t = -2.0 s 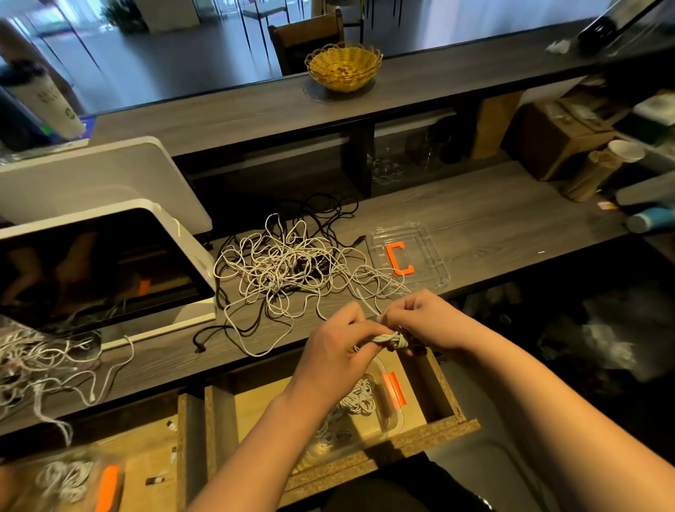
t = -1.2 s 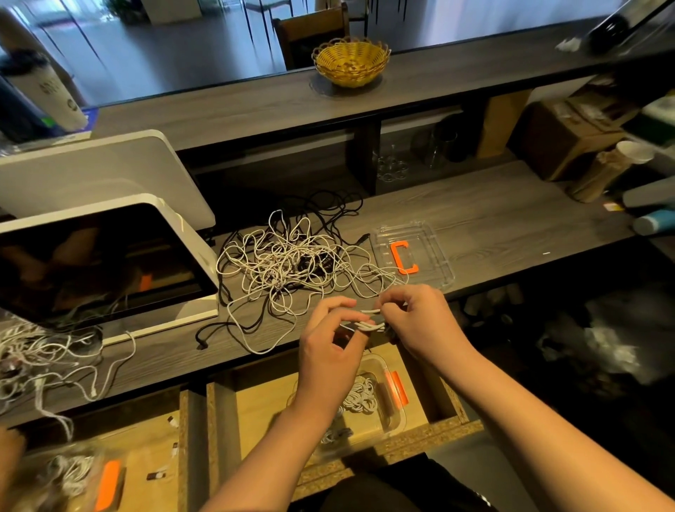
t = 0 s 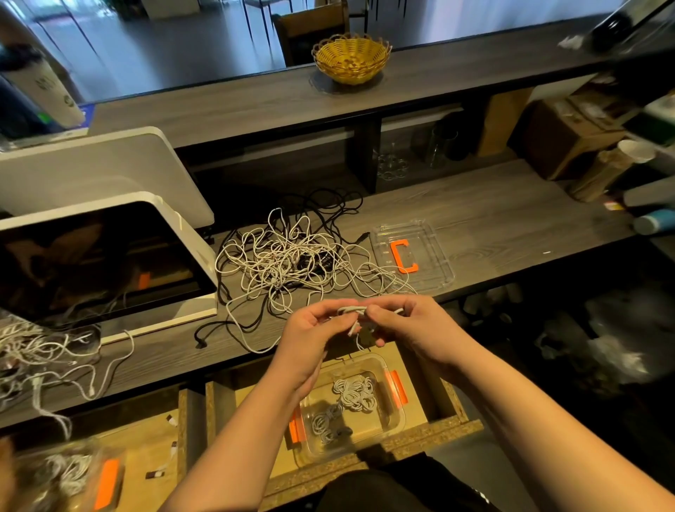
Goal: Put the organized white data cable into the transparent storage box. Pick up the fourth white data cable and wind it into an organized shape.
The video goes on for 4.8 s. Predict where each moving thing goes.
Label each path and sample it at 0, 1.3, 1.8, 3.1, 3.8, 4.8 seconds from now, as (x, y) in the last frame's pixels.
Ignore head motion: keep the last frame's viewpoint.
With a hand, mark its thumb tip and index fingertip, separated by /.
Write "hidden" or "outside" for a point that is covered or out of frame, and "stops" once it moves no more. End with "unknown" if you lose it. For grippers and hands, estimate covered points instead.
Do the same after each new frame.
white data cable: (359, 319) (363, 314) (356, 329) (350, 393) stops
white data cable: hidden hidden hidden (333, 312) (323, 308) (321, 302)
left hand: (356, 318)/(358, 303) (335, 315)/(336, 343) (335, 318)/(322, 348) (342, 388)/(335, 381) (310, 319)/(317, 315) (321, 291)/(325, 282)
right hand: (369, 310)/(357, 305) (374, 318)/(364, 305) (370, 330)/(351, 324) (359, 381)/(366, 358) (333, 318)/(334, 318) (316, 316)/(319, 324)

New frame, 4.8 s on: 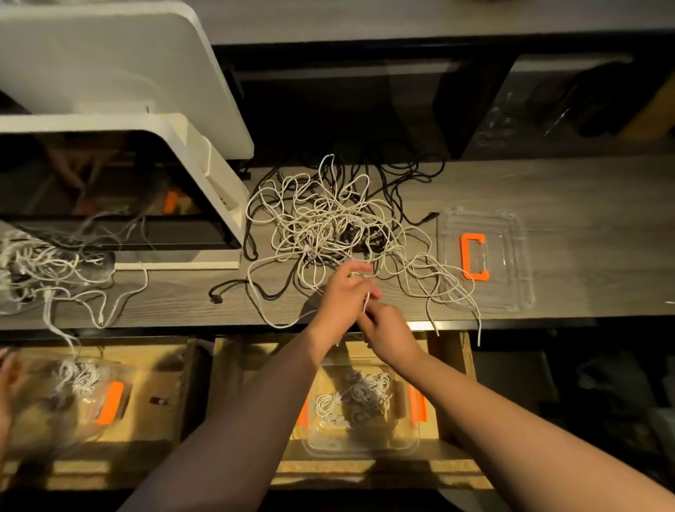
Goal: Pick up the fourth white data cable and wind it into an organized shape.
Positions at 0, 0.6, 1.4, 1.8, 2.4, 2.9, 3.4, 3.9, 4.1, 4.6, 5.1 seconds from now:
white data cable: (366, 299) (363, 259) (377, 232) (380, 267) (368, 259) (411, 268) (373, 310) (356, 260) (353, 261) (399, 223) (389, 229)
left hand: (369, 283)/(377, 273) (355, 258)/(375, 245) (318, 293)/(339, 297) (373, 229)/(389, 257) (344, 251)/(350, 331) (350, 293)/(355, 338) (407, 282)/(408, 324) (328, 282)/(342, 373) (314, 287)/(323, 371) (299, 280)/(305, 341) (310, 289)/(330, 334)
right hand: (355, 312)/(356, 323) (351, 263)/(346, 270) (428, 127)/(412, 113) (379, 231)/(360, 214) (424, 200)/(412, 208) (474, 83)/(454, 52) (391, 258)/(378, 257) (409, 242)/(405, 250) (418, 233)/(415, 235) (526, 87)/(536, 64) (479, 134)/(479, 107)

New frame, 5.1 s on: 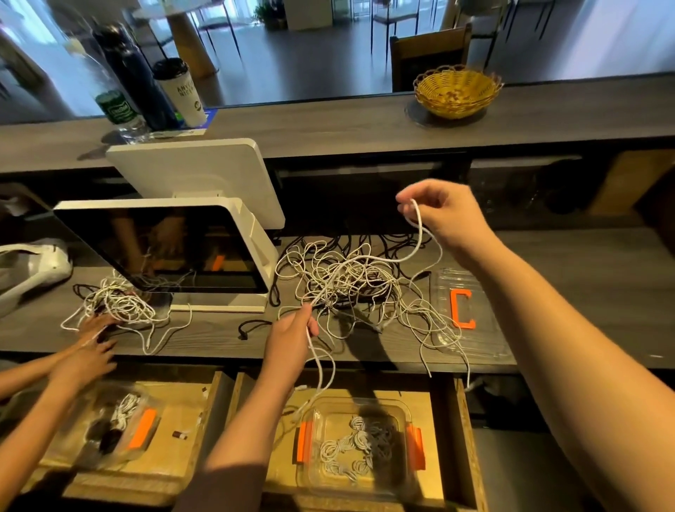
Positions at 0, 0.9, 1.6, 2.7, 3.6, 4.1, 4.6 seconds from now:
white data cable: (353, 262) (376, 332) (387, 357) (393, 379) (391, 374) (408, 392) (388, 372)
left hand: (306, 301)/(316, 332) (361, 316)/(366, 364) (370, 336)/(373, 365) (369, 339)/(403, 338) (367, 312)/(409, 302) (416, 337)/(437, 388) (419, 387)/(434, 432)
right hand: (405, 210)/(397, 196) (399, 321)/(391, 342) (417, 369)/(400, 381) (413, 413)/(406, 451) (398, 424)/(413, 461) (389, 406)/(402, 404) (424, 341)/(429, 340)

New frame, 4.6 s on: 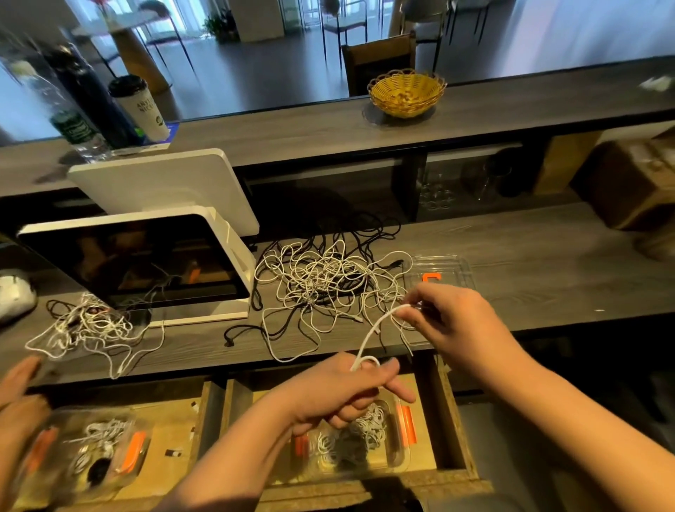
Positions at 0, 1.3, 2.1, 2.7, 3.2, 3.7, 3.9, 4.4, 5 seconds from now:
white data cable: (368, 343) (312, 328) (357, 329) (360, 315) (329, 314) (326, 313) (329, 312) (350, 336) (378, 356)
left hand: (395, 351)/(413, 391) (294, 279)/(333, 270) (360, 293)/(398, 339) (370, 314)/(392, 353) (314, 276)/(352, 274) (298, 272)/(332, 263) (306, 271)/(340, 265) (368, 291)/(378, 333) (406, 352)/(393, 385)
right hand: (396, 311)/(401, 312) (326, 382)/(326, 394) (360, 318)/(376, 312) (385, 291)/(396, 291) (370, 323)/(377, 341) (343, 347)/(356, 364) (338, 353)/(353, 371) (341, 337)/(351, 333) (369, 325)/(378, 322)

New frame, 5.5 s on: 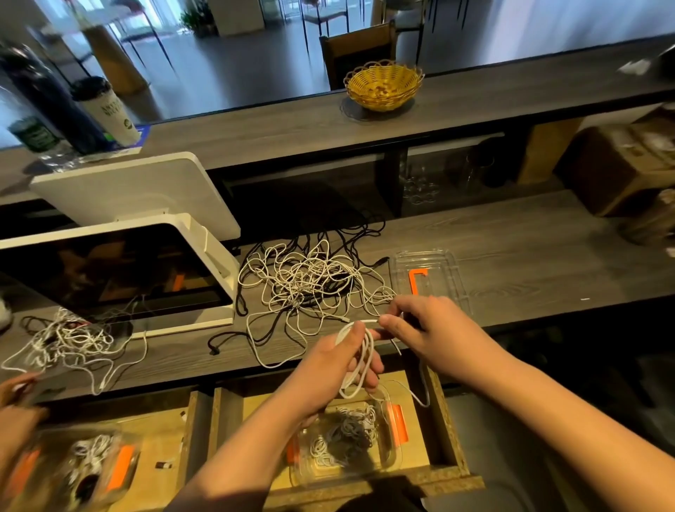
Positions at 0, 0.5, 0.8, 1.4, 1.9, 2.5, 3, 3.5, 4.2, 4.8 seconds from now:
white data cable: (359, 357) (351, 350) (328, 340) (326, 340) (352, 375) (373, 382) (345, 349) (321, 331) (353, 331) (366, 361)
left hand: (364, 322)/(385, 335) (332, 307)/(376, 303) (300, 298)/(340, 286) (316, 302)/(346, 292) (370, 321)/(399, 364) (404, 375)/(423, 395) (349, 321)/(371, 324) (292, 293)/(329, 276) (350, 293)/(380, 323) (383, 325)/(394, 352)
right hand: (378, 320)/(381, 328) (363, 343)/(355, 353) (351, 363)/(354, 380) (334, 407)/(340, 410) (350, 377)/(355, 366) (382, 327)/(383, 320) (377, 322)/(378, 337) (356, 355)/(369, 379) (341, 356)/(351, 363) (375, 307)/(384, 304)

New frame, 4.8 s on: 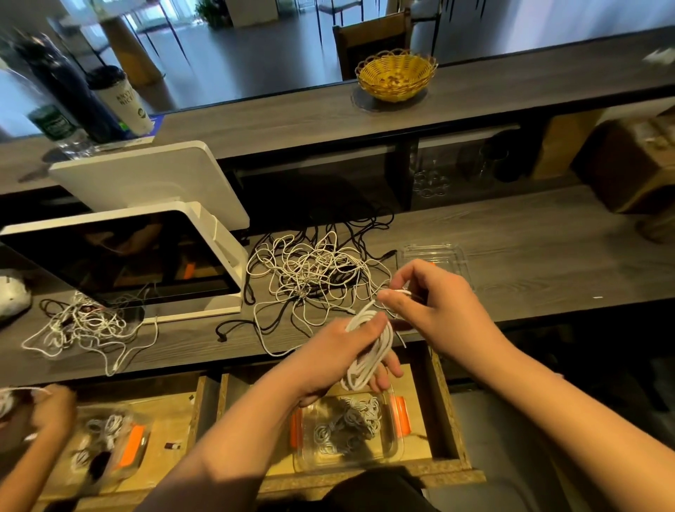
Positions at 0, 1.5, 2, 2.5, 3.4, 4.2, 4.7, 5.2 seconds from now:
white data cable: (369, 346) (382, 371) (359, 373) (355, 338) (409, 366) (360, 330) (401, 368) (397, 331)
left hand: (387, 311)/(397, 340) (371, 318)/(381, 356) (341, 327)/(338, 375) (319, 301)/(339, 341) (408, 356)/(392, 388) (352, 326)/(360, 341) (395, 366)/(397, 371) (385, 346)/(393, 337)
right hand: (379, 294)/(388, 291) (370, 405)/(383, 407) (380, 354)/(375, 360) (356, 374)/(366, 393) (396, 334)/(386, 340) (379, 387)/(390, 402) (410, 355)/(399, 353) (414, 348)/(404, 358)

